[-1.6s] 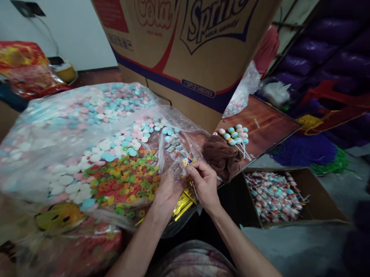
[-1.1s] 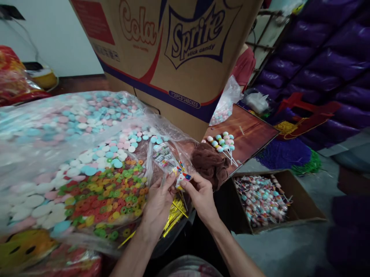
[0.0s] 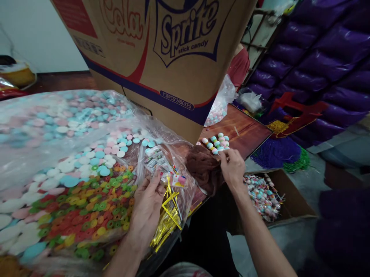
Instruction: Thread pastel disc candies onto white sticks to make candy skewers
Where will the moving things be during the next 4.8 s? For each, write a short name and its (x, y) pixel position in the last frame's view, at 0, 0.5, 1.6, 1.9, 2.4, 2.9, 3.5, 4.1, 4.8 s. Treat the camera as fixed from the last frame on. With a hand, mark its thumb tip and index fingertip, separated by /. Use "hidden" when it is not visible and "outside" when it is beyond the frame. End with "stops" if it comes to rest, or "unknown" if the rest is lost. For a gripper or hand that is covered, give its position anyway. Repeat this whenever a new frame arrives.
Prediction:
pink, green and white candy skewer: (222, 142) (220, 145) (189, 184) (186, 187) (183, 188) (173, 192) (164, 197) (164, 198) (164, 190)
clear printed candy wrapper: (173, 180) (165, 178) (161, 181) (158, 183) (157, 184) (160, 187) (159, 189) (160, 190) (159, 184)
left hand: (162, 172)/(157, 174) (154, 171)/(153, 172) (149, 175)/(147, 178) (150, 177)/(147, 184) (152, 176)/(150, 182) (150, 175)/(153, 176) (156, 175)/(164, 179) (153, 175)/(162, 180) (165, 179)/(168, 181)
right hand: (220, 152)/(220, 156) (232, 153)/(228, 155) (216, 192)/(214, 196) (215, 193)/(213, 198) (209, 194)/(209, 200) (199, 200)/(198, 206) (182, 212)/(183, 222) (181, 213)/(181, 220) (179, 212)/(175, 213)

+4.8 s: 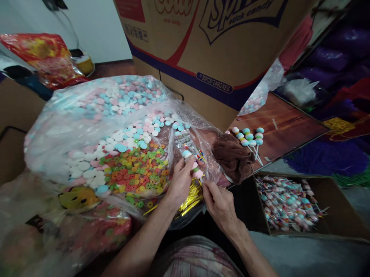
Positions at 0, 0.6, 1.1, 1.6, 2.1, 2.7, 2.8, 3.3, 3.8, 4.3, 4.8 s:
pink, green and white candy skewer: (194, 165) (194, 168) (193, 167) (192, 172) (192, 173) (192, 173) (189, 175) (190, 168) (192, 165) (191, 172) (190, 166)
clear printed candy wrapper: (190, 159) (191, 162) (188, 163) (186, 167) (186, 168) (188, 169) (186, 169) (187, 165) (189, 161) (189, 169) (187, 163)
left hand: (197, 155)/(198, 159) (189, 150)/(195, 159) (184, 146)/(188, 150) (181, 146)/(183, 155) (175, 148)/(182, 156) (183, 149)/(187, 157) (181, 148)/(186, 158) (191, 150)/(194, 162) (197, 154)/(202, 163) (187, 146)/(189, 158) (190, 150)/(196, 162)
right hand: (204, 187)/(200, 188) (206, 181)/(204, 188) (210, 182)/(208, 188) (212, 184)/(210, 190) (212, 189)/(208, 192) (208, 190)/(202, 188) (204, 195)/(197, 193) (204, 189)/(198, 186) (203, 181)/(198, 178) (206, 184)/(201, 188) (200, 184)/(195, 180)

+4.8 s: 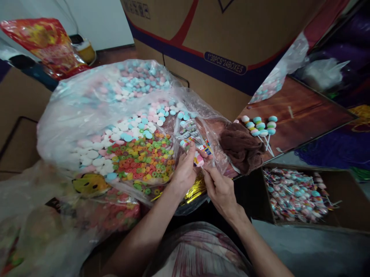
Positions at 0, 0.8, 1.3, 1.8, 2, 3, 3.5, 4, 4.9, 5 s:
pink, green and white candy skewer: (195, 155) (195, 149) (198, 144) (194, 143) (193, 142) (171, 146) (176, 144) (203, 149) (214, 152) (215, 153)
clear printed candy wrapper: (193, 152) (194, 147) (197, 143) (193, 141) (193, 141) (171, 143) (177, 141) (205, 146) (214, 150) (215, 152)
gold twist tie: hidden hidden hidden hidden hidden (200, 155) (199, 155) (194, 160) (201, 162) (201, 164)
left hand: (196, 139)/(201, 151) (203, 148)/(208, 156) (211, 155)/(218, 157) (203, 149)/(206, 154) (204, 153)/(208, 156) (176, 157)/(174, 161) (179, 155)/(176, 158) (201, 164)/(196, 162) (205, 167)/(206, 168) (207, 169)/(207, 167)
right hand: (206, 173)/(200, 169) (205, 172)/(204, 182) (206, 172)/(206, 183) (202, 176)/(199, 181) (201, 175)/(199, 181) (206, 159)/(198, 158) (209, 152)/(204, 153) (199, 162)/(202, 167) (206, 166)/(206, 166) (207, 167)/(207, 167)

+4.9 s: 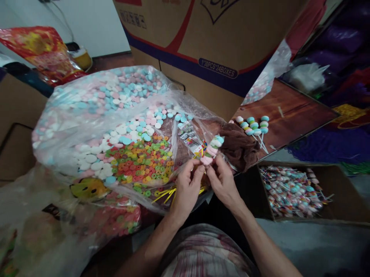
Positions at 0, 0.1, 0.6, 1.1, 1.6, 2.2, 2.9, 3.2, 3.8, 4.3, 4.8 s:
clear printed candy wrapper: (212, 149) (213, 151) (206, 145) (207, 147) (211, 153) (213, 150) hidden hidden hidden hidden hidden
clear printed candy wrapper: hidden hidden hidden hidden hidden hidden hidden (194, 141) (199, 147) (197, 148) (198, 151)
gold twist tie: (200, 162) (200, 163) (199, 158) (206, 165) (208, 163) (216, 170) hidden hidden hidden hidden hidden
left hand: (205, 166)/(205, 167) (206, 167)/(206, 166) (204, 162)/(201, 163) (203, 151)/(211, 157) (204, 157)/(214, 168) (223, 167)/(220, 168) (198, 154)/(196, 153) (196, 146)/(195, 143) (191, 138)/(190, 141) (191, 150)/(190, 153) (194, 149)/(197, 156)
right hand: (205, 165)/(205, 165) (206, 165)/(206, 166) (209, 166)/(200, 163) (211, 164)/(209, 169) (216, 162)/(214, 166) (222, 175)/(219, 183) (276, 176)/(272, 176) (225, 166)/(221, 164) (216, 164)/(212, 162) (201, 154)/(200, 147) (204, 153)/(206, 159)

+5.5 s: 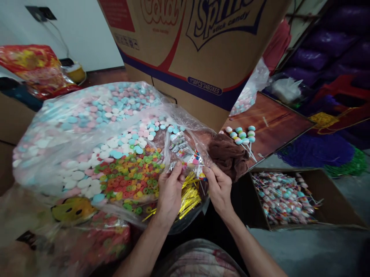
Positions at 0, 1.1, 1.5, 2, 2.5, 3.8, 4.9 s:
blue, green and white candy skewer: (242, 135) (242, 134) (250, 130) (214, 161) (212, 167) (206, 171) (202, 178)
clear printed candy wrapper: (192, 166) (189, 158) (188, 157) (186, 159) (183, 160) (182, 165) hidden
left hand: (183, 162)/(180, 164) (177, 152)/(173, 155) (174, 151)/(172, 156) (169, 155)/(170, 158) stops
right hand: (205, 167)/(208, 180) (247, 144)/(247, 142) (254, 145)/(253, 142) (235, 176)/(231, 174) (235, 183)/(231, 182) (227, 183)/(226, 181) (225, 188)/(221, 188)

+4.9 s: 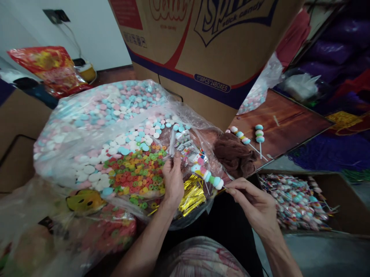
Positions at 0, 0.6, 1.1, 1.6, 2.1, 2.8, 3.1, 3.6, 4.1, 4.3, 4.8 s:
blue, green and white candy skewer: (208, 176) (200, 174) (194, 169) (195, 170) (192, 168) (193, 168) (194, 169) (194, 166) (193, 167) (194, 167) (191, 166)
right hand: (231, 188)/(226, 188) (217, 187)/(214, 188) (204, 185)/(201, 189) (205, 182)/(203, 189) (204, 184)/(201, 189) (204, 184)/(201, 186) (204, 181)/(204, 189) (201, 177)/(201, 179) (205, 179)/(199, 171) (206, 178)/(200, 171) (201, 181)/(195, 171)

